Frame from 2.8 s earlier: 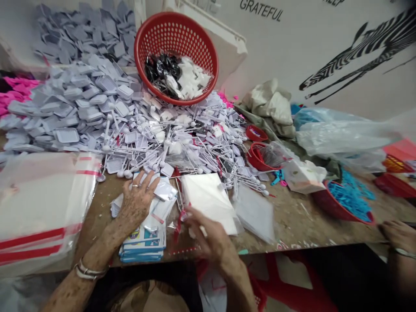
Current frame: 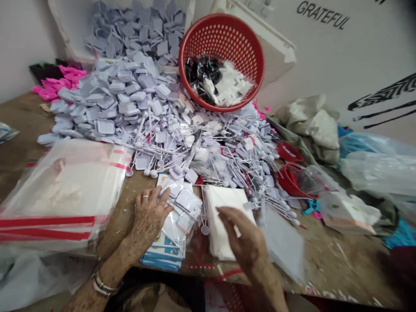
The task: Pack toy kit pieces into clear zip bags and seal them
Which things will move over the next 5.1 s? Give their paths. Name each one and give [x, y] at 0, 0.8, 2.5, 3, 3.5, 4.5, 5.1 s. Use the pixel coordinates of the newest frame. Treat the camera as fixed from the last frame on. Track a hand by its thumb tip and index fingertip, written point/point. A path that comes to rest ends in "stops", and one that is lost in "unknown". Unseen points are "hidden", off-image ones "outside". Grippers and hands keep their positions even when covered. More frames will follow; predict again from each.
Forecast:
thin grey toy utensil: hidden [214, 169] [227, 186] [209, 252] [188, 227] hidden hidden
left hand: [167, 204]/[169, 189] [167, 204]/[168, 190] [170, 206]/[167, 191] [191, 240]/[190, 242] [192, 245]/[190, 248] [175, 209]/[177, 194] [171, 210]/[173, 200]
right hand: [222, 215]/[212, 207] [213, 169]/[206, 172] [243, 192]/[239, 192] [231, 276]/[228, 280] [195, 230]/[188, 231] [190, 181]/[182, 181] [175, 170]/[174, 173]

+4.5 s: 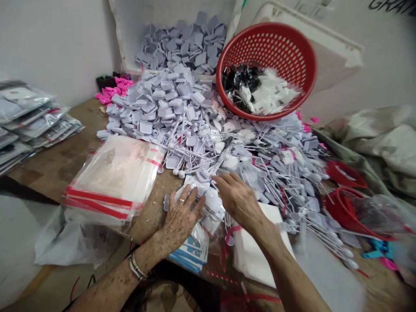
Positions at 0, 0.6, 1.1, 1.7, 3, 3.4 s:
right hand: [221, 186]/[211, 185] [204, 174]/[202, 176] [245, 142]/[238, 139] [249, 134]/[254, 130] [276, 136]/[279, 136] unknown

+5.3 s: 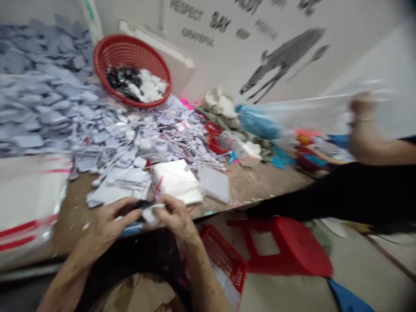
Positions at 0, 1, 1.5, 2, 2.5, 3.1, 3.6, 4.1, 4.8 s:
clear zip bag: [127, 185] [127, 185] [124, 188] [123, 188] [124, 188] [128, 190] stops
small packet of black pieces: [142, 206] [165, 212] [170, 208] [151, 192] [148, 194] [136, 198] [137, 199] [132, 194] [123, 196]
small packet of white pieces: [153, 213] [178, 212] [181, 201] [162, 187] [159, 194] [150, 196] [149, 204] [144, 199] [138, 207]
left hand: [140, 210]/[141, 204] [141, 213]/[147, 211] [147, 208]/[149, 206] [142, 211]/[149, 206] [146, 209]/[150, 207] [121, 198]/[111, 183] [125, 201]/[114, 185] stops
right hand: [154, 212]/[155, 211] [172, 207]/[176, 204] [175, 197]/[176, 191] [157, 183]/[159, 179] [151, 191]/[157, 185] [144, 192]/[152, 184] [142, 200]/[147, 192] [137, 197]/[142, 189] [133, 205]/[129, 198]

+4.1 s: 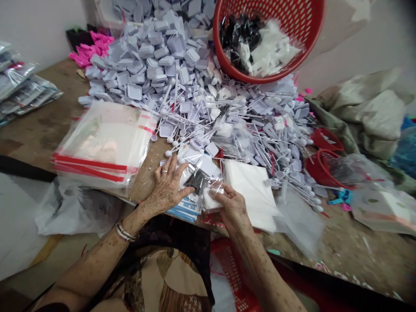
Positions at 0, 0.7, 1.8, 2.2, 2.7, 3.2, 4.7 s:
small packet of white pieces: [214, 196] [208, 203] [223, 221] [224, 226] [215, 200] [211, 200] [198, 187]
left hand: [191, 186]/[185, 164] [189, 187]/[187, 165] [205, 208]/[200, 203] [200, 212]/[200, 209] [205, 210]/[205, 211] [205, 209]/[206, 211] [209, 210]/[211, 213]
right hand: [209, 191]/[212, 182] [205, 199]/[198, 186] [228, 222]/[224, 211] [228, 230]/[224, 215] [216, 206]/[225, 196] [214, 208]/[219, 199] [208, 197]/[210, 193]

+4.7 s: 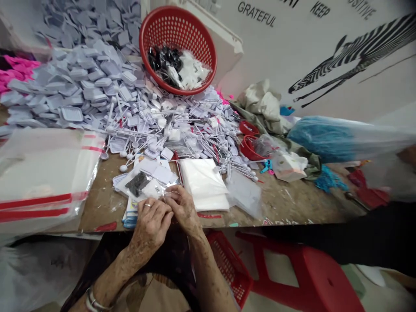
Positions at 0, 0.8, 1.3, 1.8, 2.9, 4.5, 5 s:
red adhesive backing strip: [170, 196] [183, 194] [181, 203] [173, 207] [183, 200] hidden [232, 202]
left hand: [167, 210]/[170, 212] [154, 194]/[161, 178] [140, 214]/[157, 211] [157, 211]/[156, 222] [174, 222]/[172, 225] [145, 218]/[143, 225] [123, 234]/[126, 213]
right hand: [166, 198]/[167, 194] [181, 221]/[165, 203] [164, 224]/[170, 208] [160, 222]/[162, 222] [176, 229]/[174, 227] unknown

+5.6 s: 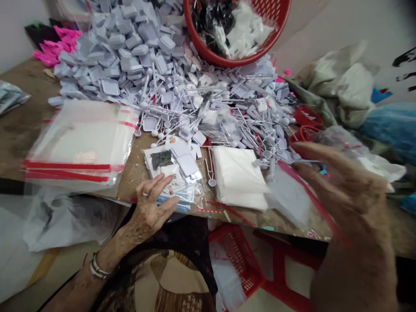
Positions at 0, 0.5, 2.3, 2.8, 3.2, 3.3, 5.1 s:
clear zip bag: [173, 170] [173, 170] [170, 130] outside outside stops
small packet of black pieces: [162, 159] [162, 159] [92, 122] hidden outside outside hidden
small packet of white pieces: [172, 176] hidden [112, 156] hidden hidden hidden hidden
left hand: [170, 203]/[178, 199] [166, 187]/[167, 192] [67, 152]/[84, 157] unknown
right hand: [288, 158]/[289, 141] [202, 200]/[206, 170] unknown

